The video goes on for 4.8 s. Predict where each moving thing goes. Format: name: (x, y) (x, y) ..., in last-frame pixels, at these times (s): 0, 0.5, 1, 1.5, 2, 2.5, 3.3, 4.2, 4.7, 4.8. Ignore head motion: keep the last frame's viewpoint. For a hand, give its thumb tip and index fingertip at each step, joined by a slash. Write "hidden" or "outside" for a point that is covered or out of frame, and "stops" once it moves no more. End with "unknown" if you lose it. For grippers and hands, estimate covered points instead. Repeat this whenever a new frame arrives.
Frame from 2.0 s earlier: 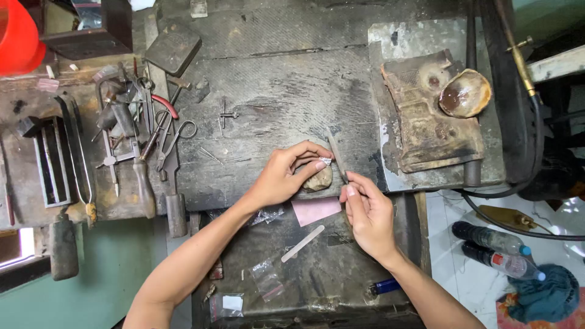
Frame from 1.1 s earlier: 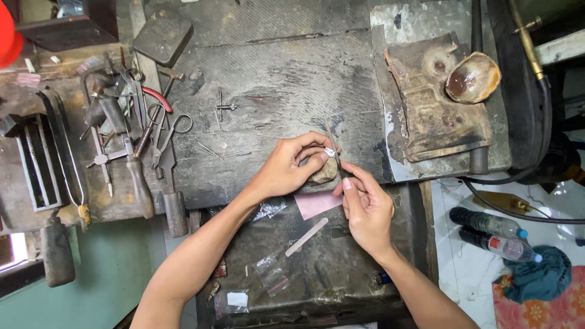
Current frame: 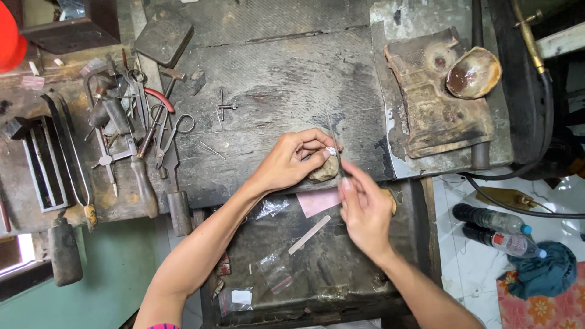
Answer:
thin metal needle file: (337, 154) (340, 165) (341, 175) (339, 163) (345, 163) (340, 169) (340, 161) (340, 163) (342, 149) (339, 173)
right hand: (347, 187)/(341, 165) (350, 203)/(345, 182) (347, 210)/(348, 188) (344, 202)/(345, 180) (348, 203)/(349, 181) (339, 213)/(341, 189) (342, 205)/(343, 180) (336, 201)/(340, 176) (340, 187)/(344, 159) (338, 217)/(343, 190)

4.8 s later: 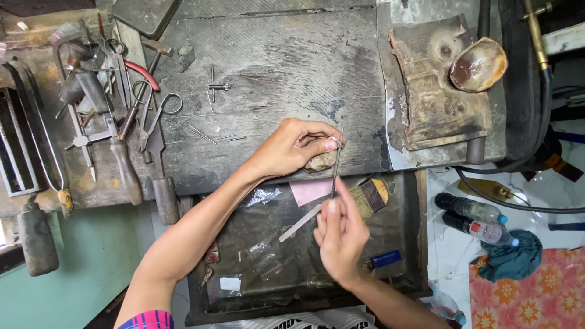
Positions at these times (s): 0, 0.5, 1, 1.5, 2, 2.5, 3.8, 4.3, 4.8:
thin metal needle file: (336, 164) (340, 151) (339, 141) (340, 142) (342, 152) (349, 167) (340, 164) (339, 151) (341, 140)
right hand: (333, 210)/(340, 183) (345, 190)/(345, 165) (350, 171)/(344, 148) (352, 170)/(343, 149) (357, 187)/(348, 166) (365, 202)/(355, 181) (342, 210)/(344, 182) (338, 190)/(341, 164) (335, 181)/(341, 154)

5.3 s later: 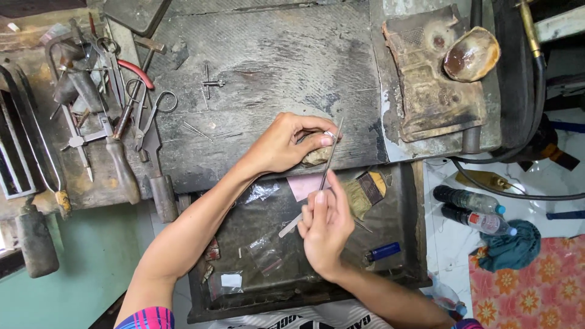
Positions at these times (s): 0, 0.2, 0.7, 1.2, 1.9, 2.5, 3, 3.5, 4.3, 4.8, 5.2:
thin metal needle file: (331, 157) (338, 133) (328, 164) (337, 137) (334, 146) (336, 132) (332, 166) (367, 146) (342, 160) (340, 170) (341, 151)
left hand: (331, 138)/(338, 135) (330, 141)/(338, 136) (330, 141)/(337, 134) (331, 141)/(338, 135) (330, 142)/(338, 134) (332, 141)/(339, 134) (332, 141)/(339, 135) (331, 141)/(340, 133) (328, 151)/(340, 134) (330, 145)/(338, 137) (330, 142)/(340, 136)
right hand: (319, 196)/(327, 172) (326, 176)/(337, 148) (316, 200)/(326, 176) (321, 175)/(326, 155) (324, 184)/(321, 167) (336, 169)/(332, 157) (328, 206)/(321, 202) (361, 192)/(364, 175) (346, 196)/(345, 174) (343, 200)/(343, 178) (349, 183)/(347, 162)

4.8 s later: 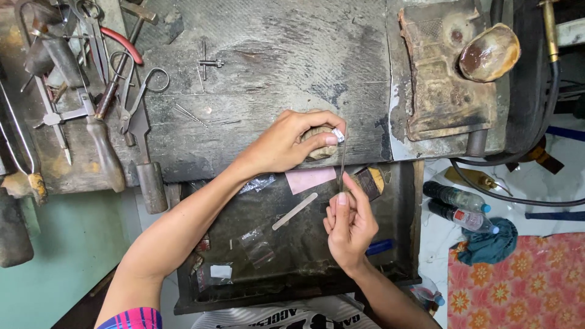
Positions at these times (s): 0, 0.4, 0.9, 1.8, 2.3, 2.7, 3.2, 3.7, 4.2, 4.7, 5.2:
thin metal needle file: (343, 166) (346, 147) (351, 160) (350, 152) (349, 149) (347, 142) (343, 127) (342, 130) (347, 141) (349, 155) (347, 161)
right hand: (344, 198)/(345, 175) (352, 181)/(352, 158) (356, 195)/(354, 177) (363, 186)/(358, 169) (361, 183)/(356, 165) (355, 178)/(352, 159) (355, 161)/(349, 144) (357, 167)/(351, 150) (359, 181)/(353, 164) (357, 194)/(353, 177) (351, 201)/(350, 181)

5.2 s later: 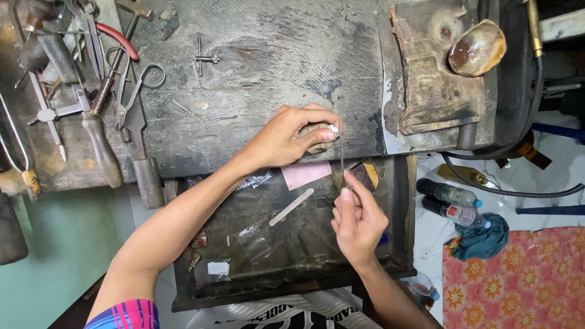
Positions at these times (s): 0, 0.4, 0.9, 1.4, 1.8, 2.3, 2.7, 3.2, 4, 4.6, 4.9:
thin metal needle file: (342, 155) (340, 159) (340, 144) (339, 126) (340, 127) (341, 126) (341, 129) (333, 155) (344, 127) stops
right hand: (346, 195)/(345, 175) (346, 200)/(345, 180) (343, 188)/(342, 166) (343, 163)/(344, 140) (340, 165)/(343, 143) (337, 167)/(340, 143) (337, 170)/(341, 145) (324, 192)/(331, 170) (331, 164)/(334, 148) (326, 163)/(332, 150) (322, 162)/(330, 149)

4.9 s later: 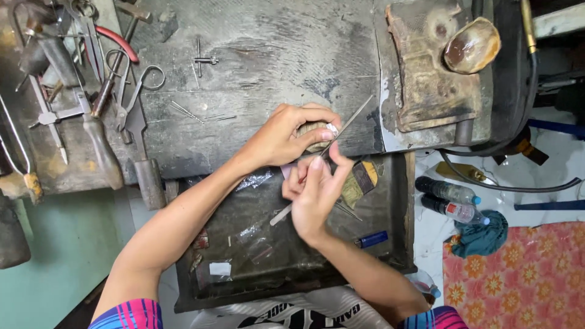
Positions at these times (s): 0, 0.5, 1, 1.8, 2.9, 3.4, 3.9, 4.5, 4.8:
thin metal needle file: (345, 128) (341, 132) (326, 148) (329, 148) (336, 136) (342, 128) (340, 131) (342, 126) (344, 122)
right hand: (321, 161)/(329, 147) (313, 163)/(324, 150) (305, 177)/(313, 167) (314, 182)/(318, 172) (326, 174)/(331, 159) (322, 162)/(332, 149) (317, 164)/(326, 152) (324, 163)/(330, 149) (328, 159)/(334, 145)

